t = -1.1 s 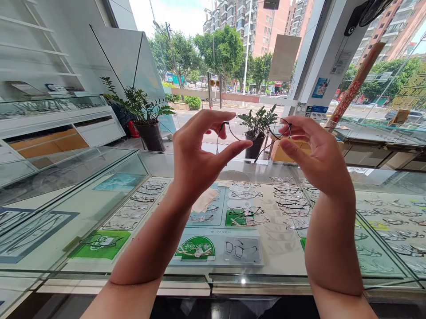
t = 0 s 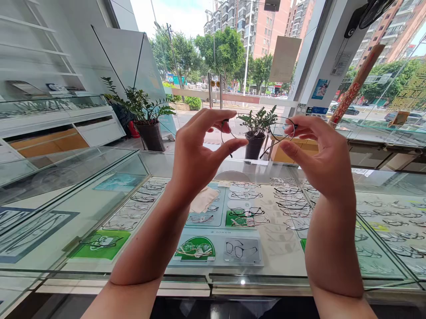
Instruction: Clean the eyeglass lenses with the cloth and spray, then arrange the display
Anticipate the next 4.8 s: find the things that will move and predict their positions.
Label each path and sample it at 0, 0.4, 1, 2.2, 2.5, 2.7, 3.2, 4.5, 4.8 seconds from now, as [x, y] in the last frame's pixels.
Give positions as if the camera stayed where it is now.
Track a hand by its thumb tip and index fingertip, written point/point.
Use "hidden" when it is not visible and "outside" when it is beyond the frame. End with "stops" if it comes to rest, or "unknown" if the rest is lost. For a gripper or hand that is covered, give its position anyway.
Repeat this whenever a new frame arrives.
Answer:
round black-rimmed eyeglasses: [258, 128] [259, 128] [259, 128] [258, 129] [257, 128] [257, 128] [257, 116] [253, 118] [252, 118]
left hand: [253, 143]/[239, 118] [251, 142]/[239, 118] [251, 143]/[239, 117] [254, 146]/[237, 120] [253, 145]/[238, 120] [252, 144]/[238, 118] [245, 137]/[229, 101] [244, 135]/[218, 103] [244, 135]/[218, 100]
right hand: [276, 143]/[282, 121] [277, 144]/[284, 124] [276, 144]/[286, 124] [275, 143]/[281, 120] [275, 144]/[280, 120] [275, 143]/[280, 121] [274, 136]/[282, 107] [296, 126]/[284, 106] [292, 126]/[282, 110]

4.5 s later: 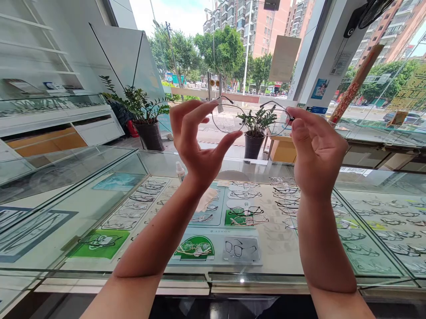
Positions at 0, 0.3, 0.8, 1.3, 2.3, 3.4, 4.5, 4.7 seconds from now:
round black-rimmed eyeglasses: [252, 117] [251, 117] [253, 119] [254, 120] [251, 122] [261, 142] [254, 141] [254, 141]
left hand: [243, 135]/[217, 102] [243, 135]/[217, 100] [246, 133]/[220, 99] [244, 135]/[222, 102] [245, 137]/[226, 102] [257, 148]/[248, 127] [251, 135]/[236, 141] [247, 140]/[238, 141]
right hand: [294, 125]/[282, 106] [291, 125]/[281, 110] [294, 125]/[278, 106] [295, 124]/[286, 117] [285, 123]/[281, 120] [264, 136]/[262, 138] [257, 142]/[257, 142] [259, 140]/[258, 141]

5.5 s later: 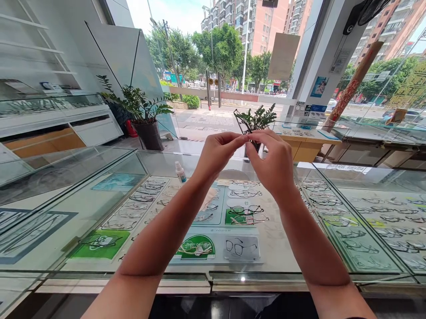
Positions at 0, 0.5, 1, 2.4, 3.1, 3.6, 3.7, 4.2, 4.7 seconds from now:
round black-rimmed eyeglasses: [252, 144] [244, 165] [242, 192] [245, 202] stops
thin metal-framed eyeglasses: [244, 193] [244, 193] hidden [247, 193] [248, 186] [247, 136] [246, 134] [250, 134] [251, 132]
left hand: [252, 136]/[247, 144] [245, 163]/[242, 167] [244, 192]/[244, 192] [243, 197]/[244, 197] [245, 188]/[246, 188] [244, 136]/[242, 141] [245, 134]/[241, 140] [257, 138]/[246, 141] [255, 137]/[245, 141]
right hand: [250, 143]/[242, 141] [274, 128]/[274, 146] [271, 127]/[274, 152] [258, 129]/[265, 152] [264, 130]/[269, 156] [257, 138]/[260, 150] [252, 142]/[255, 147] [251, 142]/[254, 147] [257, 140]/[258, 146]

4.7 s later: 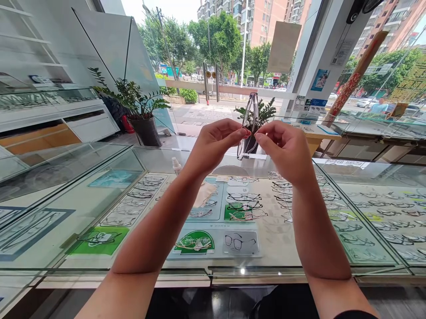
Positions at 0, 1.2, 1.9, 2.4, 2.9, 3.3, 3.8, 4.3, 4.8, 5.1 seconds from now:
thin metal-framed eyeglasses: [248, 126] [248, 131] [234, 122] [225, 114] [242, 118] [246, 123] [263, 144] [265, 158] [258, 165] [249, 167]
small spray bottle: [176, 166] [176, 166] [176, 166] [176, 166] [176, 166] [176, 166] [178, 163] [179, 161] [201, 166] [209, 175]
left hand: [253, 132]/[243, 136] [258, 137]/[247, 140] [242, 119]/[232, 124] [234, 115]/[225, 119] [250, 126]/[238, 132] [251, 130]/[244, 133] [186, 144]/[176, 133] [190, 168]/[183, 162] [206, 154]/[205, 163] [204, 148]/[213, 178]
right hand: [255, 135]/[257, 141] [256, 132]/[263, 104] [264, 133]/[262, 116] [259, 136]/[263, 135] [237, 143]/[235, 127] [238, 143]/[233, 133] [252, 152]/[248, 149] [261, 161]/[256, 165] [256, 164]/[251, 168] [245, 171]/[241, 176]

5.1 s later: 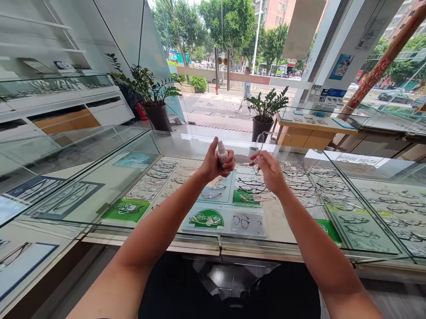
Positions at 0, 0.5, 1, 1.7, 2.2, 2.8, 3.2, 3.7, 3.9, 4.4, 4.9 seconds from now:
thin metal-framed eyeglasses: [260, 152] [246, 157] [255, 154] [259, 153] stops
small spray bottle: [222, 156] [232, 166] [235, 166] [208, 146] [184, 147] stops
beige cleaning cloth: [214, 181] [214, 181] [214, 181] [214, 181] [214, 181] [214, 181] [214, 181] [212, 175] [211, 173] [215, 166] [238, 162]
left hand: [218, 131]/[225, 161] [238, 148]/[236, 167] [243, 153]/[238, 171] [212, 136]/[213, 147] [192, 149]/[187, 145] [193, 148]/[179, 141] [214, 159]/[214, 158] [212, 169]/[209, 168] [212, 157]/[207, 159] [212, 149]/[210, 153] [232, 146]/[225, 149]
right hand: [255, 155]/[251, 161] [243, 163]/[240, 173] [252, 156]/[246, 163] [257, 153]/[250, 158] stops

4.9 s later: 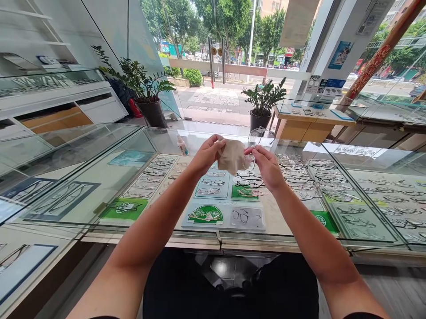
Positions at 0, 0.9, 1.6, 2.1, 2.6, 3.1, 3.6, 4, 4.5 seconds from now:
beige cleaning cloth: [232, 157] [242, 166] [242, 173] [242, 170] [245, 169] stops
left hand: [228, 141]/[221, 144] [245, 153]/[238, 157] [251, 166]/[251, 162] [252, 168]/[249, 173] [253, 168]/[250, 169] [252, 166]/[250, 170] [251, 158]/[247, 171] [250, 157]/[249, 170] [253, 169]/[252, 168]
right hand: [251, 148]/[245, 155] [255, 146]/[250, 153] [253, 150]/[246, 157] [251, 152]/[246, 159] [251, 152]/[244, 159] [252, 151]/[246, 155] [251, 152]/[254, 154] stops

